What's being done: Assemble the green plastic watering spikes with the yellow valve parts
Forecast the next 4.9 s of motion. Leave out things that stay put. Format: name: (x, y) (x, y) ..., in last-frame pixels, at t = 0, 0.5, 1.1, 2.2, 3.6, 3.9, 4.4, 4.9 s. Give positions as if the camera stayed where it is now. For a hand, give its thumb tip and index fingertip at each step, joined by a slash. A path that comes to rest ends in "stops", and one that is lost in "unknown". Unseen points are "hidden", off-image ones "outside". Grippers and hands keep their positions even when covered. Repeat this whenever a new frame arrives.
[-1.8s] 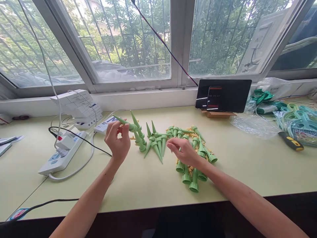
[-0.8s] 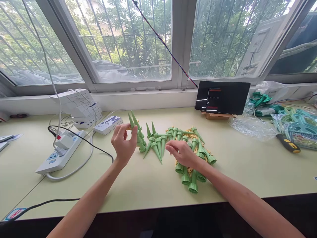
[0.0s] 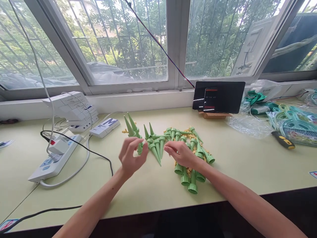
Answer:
green watering spike: (162, 145) (162, 145) (161, 145) (161, 145) (166, 149) stops
left hand: (145, 144)/(144, 143) (163, 156)/(164, 160) (160, 153)/(160, 155) (161, 153)/(160, 152) (166, 161)/(164, 165) (165, 158)/(162, 163) (162, 153)/(159, 161) (161, 151)/(158, 159)
right hand: (165, 147)/(166, 154) (165, 147)/(166, 153) (165, 148)/(167, 154) (169, 145)/(169, 148) (167, 153)/(164, 154) (167, 155)/(166, 158) stops

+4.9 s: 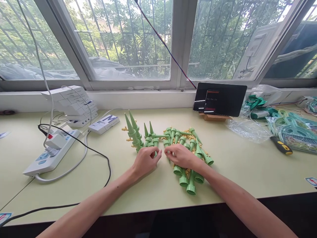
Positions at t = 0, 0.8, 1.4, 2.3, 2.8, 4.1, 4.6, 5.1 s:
green watering spike: (167, 149) (166, 149) (165, 148) (161, 150) stops
left hand: (161, 151)/(156, 159) (161, 151)/(161, 153) (161, 148)/(161, 146) (161, 147)/(161, 142) (160, 145)/(159, 143) stops
right hand: (168, 155)/(167, 158) (168, 158)/(166, 160) (169, 157)/(166, 159) (166, 161)/(164, 163) (169, 150)/(169, 154) (176, 140)/(173, 140) (176, 141)/(175, 145) (172, 142)/(173, 146)

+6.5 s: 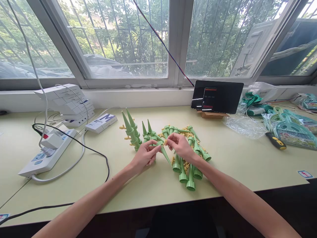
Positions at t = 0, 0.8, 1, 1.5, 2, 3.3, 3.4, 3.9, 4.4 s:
left hand: (161, 145)/(160, 147) (162, 146)/(159, 149) (162, 145)/(159, 149) (161, 144)/(159, 147) (160, 145)/(158, 148) (160, 146)/(160, 139) (160, 146)/(159, 139) (160, 145)/(158, 140) (159, 144)/(158, 142)
right hand: (165, 139)/(168, 142) (165, 140)/(168, 143) (165, 140)/(167, 143) (166, 139)/(167, 142) (165, 141)/(163, 142) (166, 141)/(170, 149) (165, 141)/(170, 149) (165, 142)/(169, 151) (165, 145)/(167, 150)

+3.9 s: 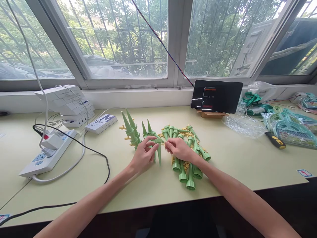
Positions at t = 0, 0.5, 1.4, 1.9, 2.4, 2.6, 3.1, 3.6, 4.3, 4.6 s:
left hand: (160, 145)/(158, 140) (159, 144)/(158, 142) (160, 147)/(159, 147) (160, 147)/(160, 148) (160, 148)/(161, 149) (160, 148)/(161, 149) (160, 147)/(160, 150) (160, 148)/(162, 148) stops

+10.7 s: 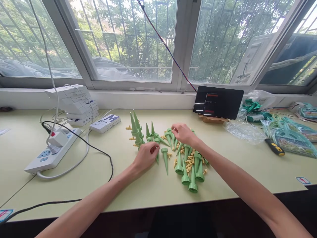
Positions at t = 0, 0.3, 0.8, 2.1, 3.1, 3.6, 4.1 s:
yellow valve part: hidden (172, 127) (172, 128) (179, 137) (175, 139) stops
left hand: (159, 147)/(159, 151) (159, 147)/(159, 151) (160, 148)/(160, 151) (161, 146)/(160, 150) (162, 146)/(161, 149) (165, 151)/(166, 148) (163, 149)/(164, 149)
right hand: (173, 130)/(172, 132) (173, 126)/(170, 125) (169, 130)/(169, 128) (180, 135)/(179, 141) (175, 140)/(175, 145) stops

